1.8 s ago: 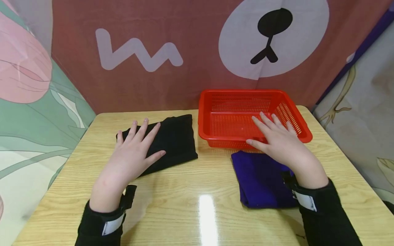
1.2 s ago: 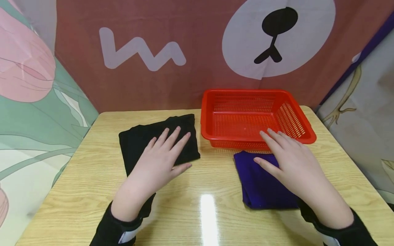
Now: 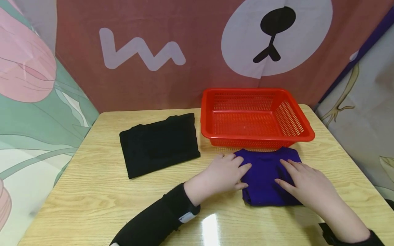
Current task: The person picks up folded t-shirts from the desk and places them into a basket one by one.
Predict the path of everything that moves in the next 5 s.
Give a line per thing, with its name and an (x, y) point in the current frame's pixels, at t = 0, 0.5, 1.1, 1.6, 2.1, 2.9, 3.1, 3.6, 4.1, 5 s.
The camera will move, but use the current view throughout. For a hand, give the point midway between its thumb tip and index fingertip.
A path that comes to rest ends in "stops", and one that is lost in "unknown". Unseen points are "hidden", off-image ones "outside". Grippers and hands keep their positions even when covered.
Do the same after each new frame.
folded purple t-shirt: (270, 176) (270, 176) (270, 176) (271, 174) (271, 172) (277, 163) (276, 163) (277, 143) (272, 119) (263, 105)
left hand: (251, 176) (263, 196) (266, 196) (261, 193) (260, 184) (255, 151) (254, 142) (254, 119) (249, 95) (244, 78)
right hand: (280, 173) (285, 179) (282, 188) (284, 192) (289, 192) (297, 164) (302, 157) (309, 135) (303, 105) (288, 82)

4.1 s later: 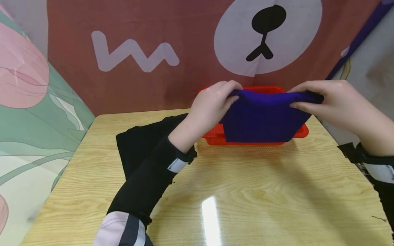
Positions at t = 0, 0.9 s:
folded purple t-shirt: (265, 117) (256, 104)
left hand: (241, 94) (237, 77)
right hand: (295, 102) (280, 80)

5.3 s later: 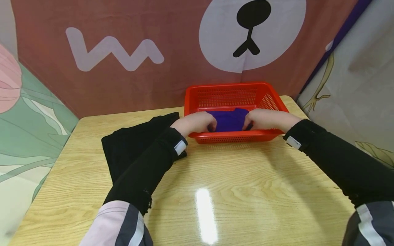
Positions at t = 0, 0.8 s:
left hand: (214, 133) (211, 113)
right hand: (247, 133) (247, 116)

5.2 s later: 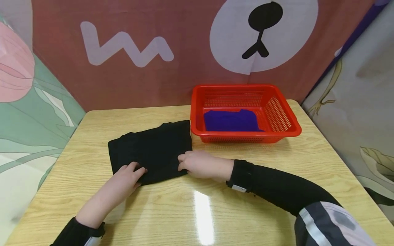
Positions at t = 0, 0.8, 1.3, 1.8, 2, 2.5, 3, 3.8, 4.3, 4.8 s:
folded black t-shirt: (152, 153) (151, 159) (154, 162) (154, 164) (153, 163) (153, 164) (153, 163) (152, 163) stops
left hand: (145, 179) (149, 183) (144, 166) (135, 149) (134, 145) (134, 142) (132, 141) (131, 141) (129, 140) (126, 139)
right hand: (185, 172) (181, 171) (174, 152) (166, 140) (163, 136) (166, 134) (165, 135) (165, 132) (168, 130) (170, 130)

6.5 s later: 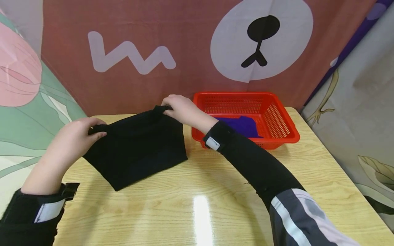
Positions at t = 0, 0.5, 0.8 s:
folded black t-shirt: (138, 147) (135, 131) (136, 125)
left hand: (107, 130) (99, 117) (95, 108)
right hand: (164, 112) (164, 99) (165, 91)

